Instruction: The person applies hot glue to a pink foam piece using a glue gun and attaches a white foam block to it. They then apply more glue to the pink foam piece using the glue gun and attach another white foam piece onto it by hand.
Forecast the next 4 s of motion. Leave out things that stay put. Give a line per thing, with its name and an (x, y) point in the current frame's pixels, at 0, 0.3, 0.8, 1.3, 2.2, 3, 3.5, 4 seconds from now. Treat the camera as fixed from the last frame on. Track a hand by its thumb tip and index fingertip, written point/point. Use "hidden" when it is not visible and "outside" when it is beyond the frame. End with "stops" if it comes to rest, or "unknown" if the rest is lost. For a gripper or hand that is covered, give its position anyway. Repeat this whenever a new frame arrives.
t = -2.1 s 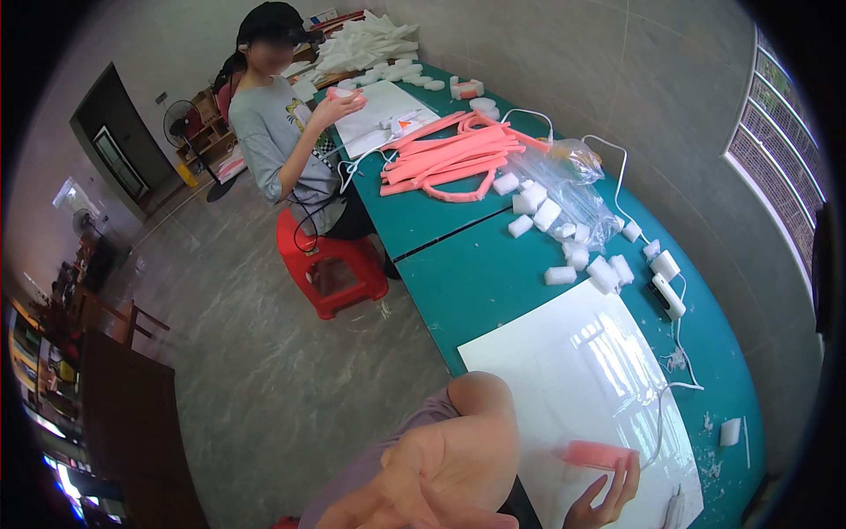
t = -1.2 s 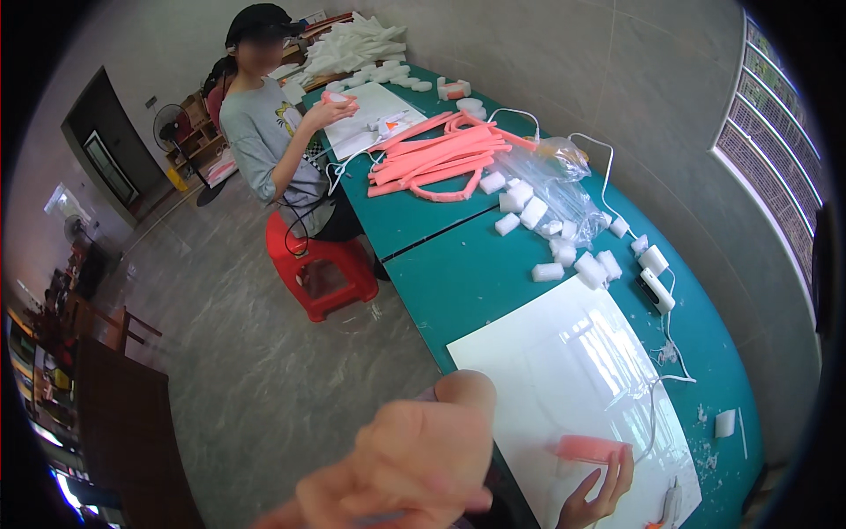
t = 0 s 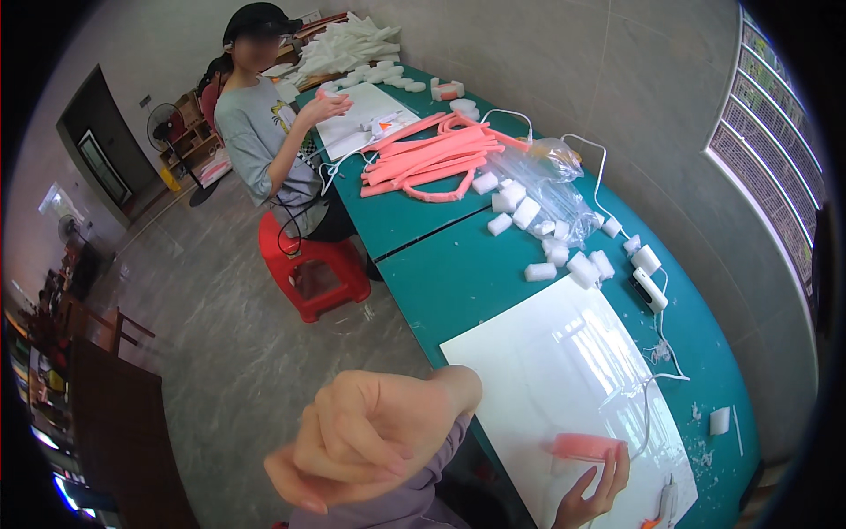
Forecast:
left hand: (298, 493)/(301, 504) outside outside (362, 521)/outside outside (398, 490)/(348, 493) (365, 519)/outside (381, 515)/(320, 518)

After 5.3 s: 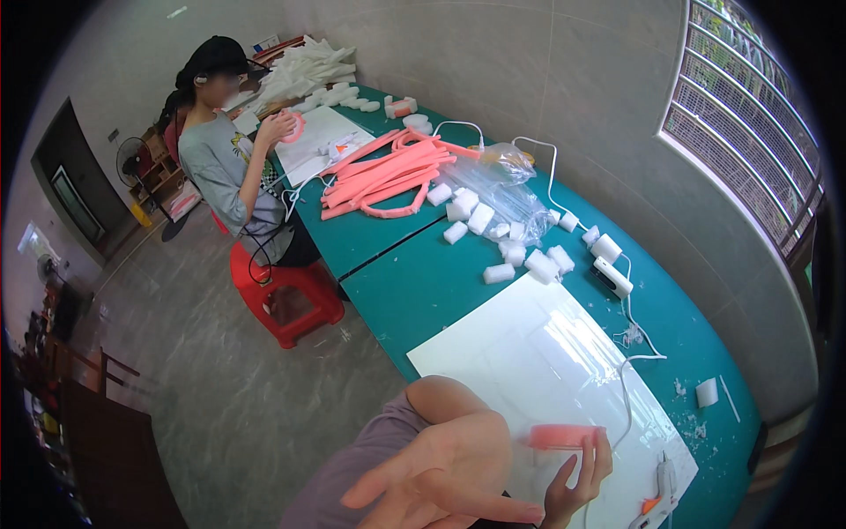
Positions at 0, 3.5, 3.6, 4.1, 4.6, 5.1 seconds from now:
left hand: (359, 509)/(297, 528) (508, 492)/(631, 512) (527, 489)/(640, 511) (476, 484)/outside outside/(498, 448) (526, 449)/(541, 418)

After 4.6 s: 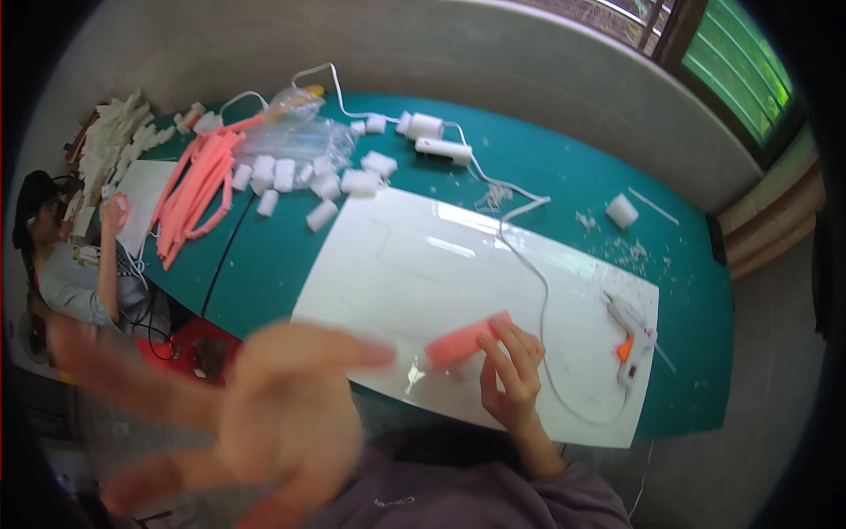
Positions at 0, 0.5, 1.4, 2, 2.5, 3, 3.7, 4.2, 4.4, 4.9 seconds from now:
pink foam ring with white foam center: (468, 341) (459, 342) (458, 349) (472, 364) (475, 366) (468, 355) (458, 345) stops
left hand: outside/(105, 501) (436, 374)/(424, 340) (439, 377)/(424, 359) (442, 386)/(434, 369) (442, 386)/(438, 371) (445, 379)/(430, 360) (444, 368)/(425, 346) (441, 367)/(422, 340) (443, 373)/(413, 343) (411, 389)/(399, 364)
right hand: (489, 363)/(477, 336) (495, 365)/(474, 341) (498, 369)/(469, 349) (501, 385)/(480, 368) (499, 390)/(486, 379) (498, 372)/(473, 349) (495, 365)/(469, 340) (497, 368)/(477, 335) stops

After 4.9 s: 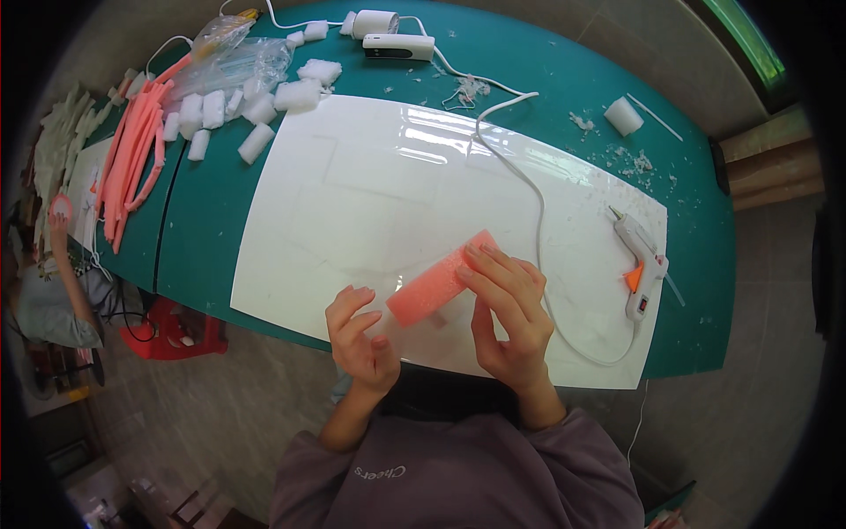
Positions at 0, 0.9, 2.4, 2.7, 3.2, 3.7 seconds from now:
left hand: (386, 341)/(369, 309) (425, 313)/(387, 289) unknown
right hand: (485, 305)/(464, 270) (490, 310)/(466, 274) (538, 301)/(526, 282) (538, 301)/(528, 292) (533, 302)/(525, 293) (530, 307)/(518, 297)

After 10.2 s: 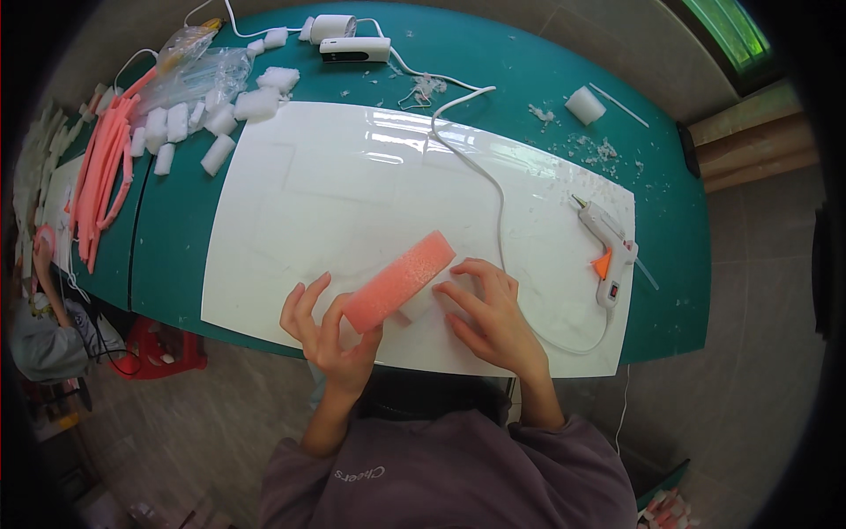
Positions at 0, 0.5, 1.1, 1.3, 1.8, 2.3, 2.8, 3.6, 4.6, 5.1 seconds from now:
right hand: (458, 319)/(441, 291) (463, 312)/(444, 289) (442, 289)/(440, 283) (442, 287)/(440, 279) (441, 293)/(444, 283) (454, 301)/(449, 284) (451, 308)/(446, 297) (454, 301)/(455, 301) stops

